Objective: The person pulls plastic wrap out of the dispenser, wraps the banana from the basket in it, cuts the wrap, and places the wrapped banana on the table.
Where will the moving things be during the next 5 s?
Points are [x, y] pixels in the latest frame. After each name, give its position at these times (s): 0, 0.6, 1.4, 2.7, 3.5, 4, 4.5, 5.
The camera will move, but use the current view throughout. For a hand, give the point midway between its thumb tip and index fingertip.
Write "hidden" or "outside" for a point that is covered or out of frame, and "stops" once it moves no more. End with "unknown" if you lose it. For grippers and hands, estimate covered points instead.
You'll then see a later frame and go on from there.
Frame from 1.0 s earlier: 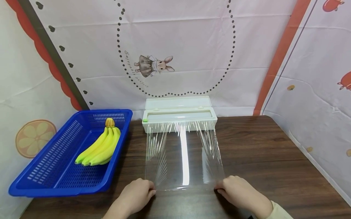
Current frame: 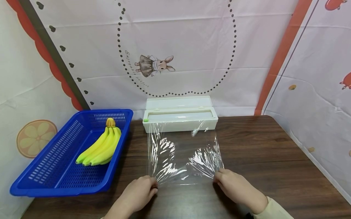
left hand: [154, 193] [156, 187] [154, 188] [151, 177] [145, 160] [141, 154] [137, 148] [134, 144]

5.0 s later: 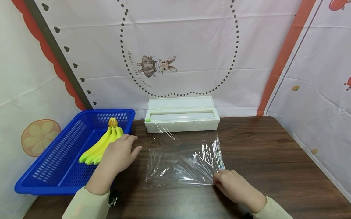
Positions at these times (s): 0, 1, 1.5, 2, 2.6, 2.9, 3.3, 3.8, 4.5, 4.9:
left hand: [136, 144] [130, 135] [128, 131] [126, 128] [121, 127] [118, 126] [115, 125] [113, 123] stops

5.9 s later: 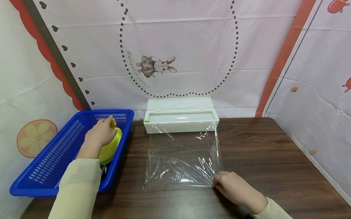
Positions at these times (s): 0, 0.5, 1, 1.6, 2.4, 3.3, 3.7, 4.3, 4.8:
bunch of yellow bananas: [109, 148] [109, 148] [110, 148] [109, 147] [109, 146] [109, 144] [110, 142] stops
left hand: [111, 123] [113, 125] [112, 124] [110, 126] [108, 124] [106, 121] [105, 119] stops

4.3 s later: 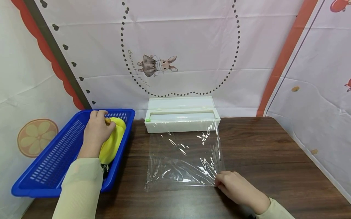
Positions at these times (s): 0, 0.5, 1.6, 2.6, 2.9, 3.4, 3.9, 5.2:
bunch of yellow bananas: [112, 142] [112, 140] [112, 137] [114, 134] [114, 133] [115, 131] [115, 128] [122, 125]
left hand: [106, 118] [105, 116] [105, 113] [105, 108] [105, 106] [106, 105] [106, 103] [112, 100]

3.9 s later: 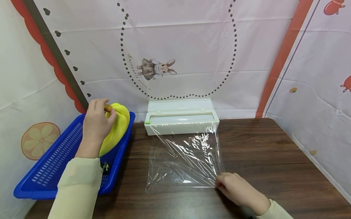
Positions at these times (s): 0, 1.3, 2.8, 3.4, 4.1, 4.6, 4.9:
bunch of yellow bananas: [115, 130] [122, 127] [132, 127] [138, 128] [147, 129] [152, 131] [154, 131]
left hand: [106, 105] [112, 103] [124, 102] [132, 103] [143, 105] [148, 108] [151, 109]

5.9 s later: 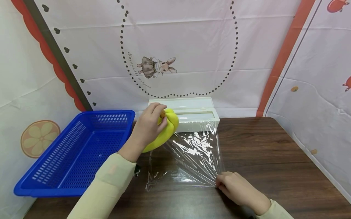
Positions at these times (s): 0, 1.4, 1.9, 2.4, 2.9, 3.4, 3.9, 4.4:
bunch of yellow bananas: [165, 133] [178, 140] [182, 143] [183, 147] [184, 147] [180, 144] [177, 141] [179, 141]
clear plastic wrap sheet: [185, 158] [186, 159] [186, 160] [186, 161] [186, 162] [186, 162] [187, 162] [189, 164]
left hand: [163, 111] [179, 123] [185, 127] [187, 129] [189, 130] [196, 130] [201, 131] [205, 134]

